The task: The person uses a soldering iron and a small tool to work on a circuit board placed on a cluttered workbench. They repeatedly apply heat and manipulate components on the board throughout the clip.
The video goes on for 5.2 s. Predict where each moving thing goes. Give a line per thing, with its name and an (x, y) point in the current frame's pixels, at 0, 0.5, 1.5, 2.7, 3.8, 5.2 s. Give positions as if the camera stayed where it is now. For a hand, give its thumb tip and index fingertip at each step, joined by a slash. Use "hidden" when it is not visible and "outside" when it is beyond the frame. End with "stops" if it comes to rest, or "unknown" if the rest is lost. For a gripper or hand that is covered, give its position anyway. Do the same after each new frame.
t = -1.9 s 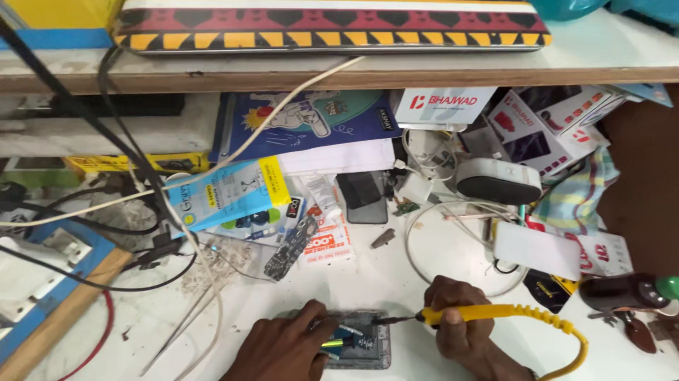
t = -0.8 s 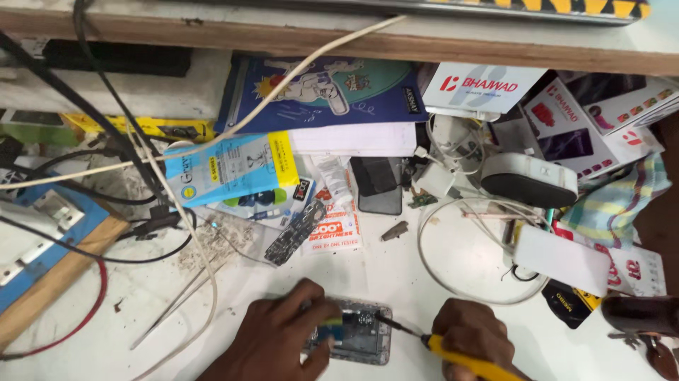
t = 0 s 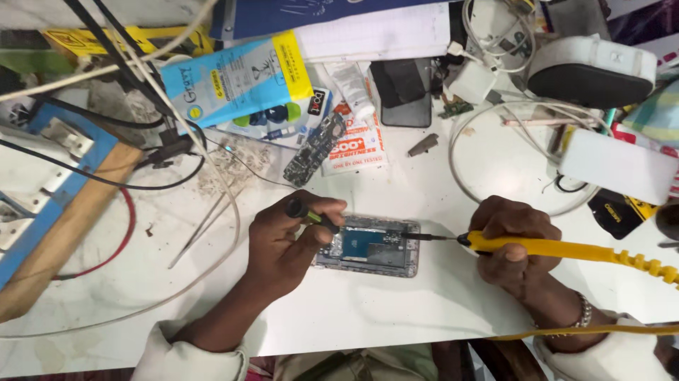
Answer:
yellow soldering iron: (511, 246) (501, 259) (501, 244) (499, 223) (497, 234) (499, 228)
small green screwdriver with black cap: (313, 216) (311, 220) (306, 195) (269, 197) (295, 204) (302, 195)
left hand: (333, 229)/(338, 209) (342, 229)/(340, 224) (324, 204)/(324, 205) (279, 198)/(287, 207) (310, 206)/(302, 211) (317, 196)/(298, 212)
right hand: (513, 253)/(498, 220) (498, 279)/(483, 238) (496, 230)/(487, 233) (492, 208)/(479, 216) (482, 218)/(474, 219) (499, 216)/(490, 210)

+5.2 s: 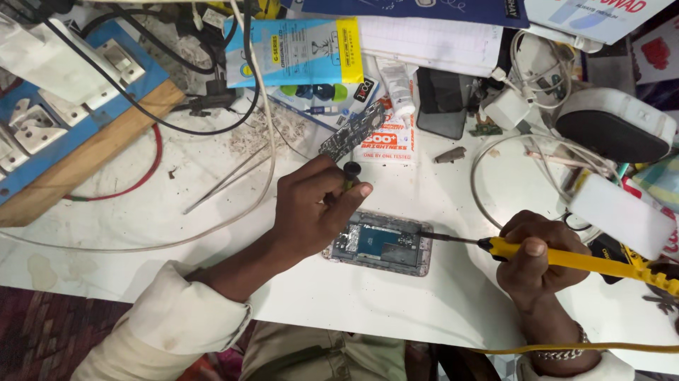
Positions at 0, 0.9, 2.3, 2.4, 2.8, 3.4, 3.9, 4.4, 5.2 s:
yellow soldering iron: (533, 254) (534, 261) (544, 242) (537, 245) (537, 246) (535, 246) (533, 250) stops
small green screwdriver with black cap: (349, 184) (347, 217) (351, 220) (353, 221) (362, 222) (369, 225) (370, 221) stops
left hand: (365, 188)/(341, 199) (379, 222)/(363, 220) (379, 229)/(357, 228) (381, 229)/(357, 228) (384, 237)/(358, 229) (384, 242)/(364, 229) (385, 238)/(363, 226) (384, 237)/(358, 229) (382, 236)/(367, 223)
right hand: (540, 242)/(522, 236) (551, 252)/(524, 249) (568, 237)/(521, 237) (561, 236)/(518, 236) (563, 240)/(519, 235) (557, 244)/(515, 235) (553, 248)/(514, 239) (546, 246)/(513, 240) (543, 247)/(512, 237)

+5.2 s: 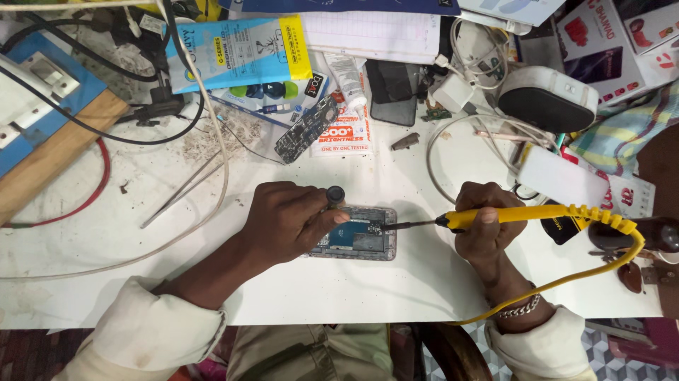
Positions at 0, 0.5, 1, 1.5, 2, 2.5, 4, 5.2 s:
left hand: (347, 219)/(332, 209) (348, 219)/(326, 214) (348, 219)/(324, 216) (347, 218)/(321, 217) (347, 217)/(319, 215) (345, 214)/(312, 220) (344, 216)/(314, 225) (344, 216)/(314, 225)

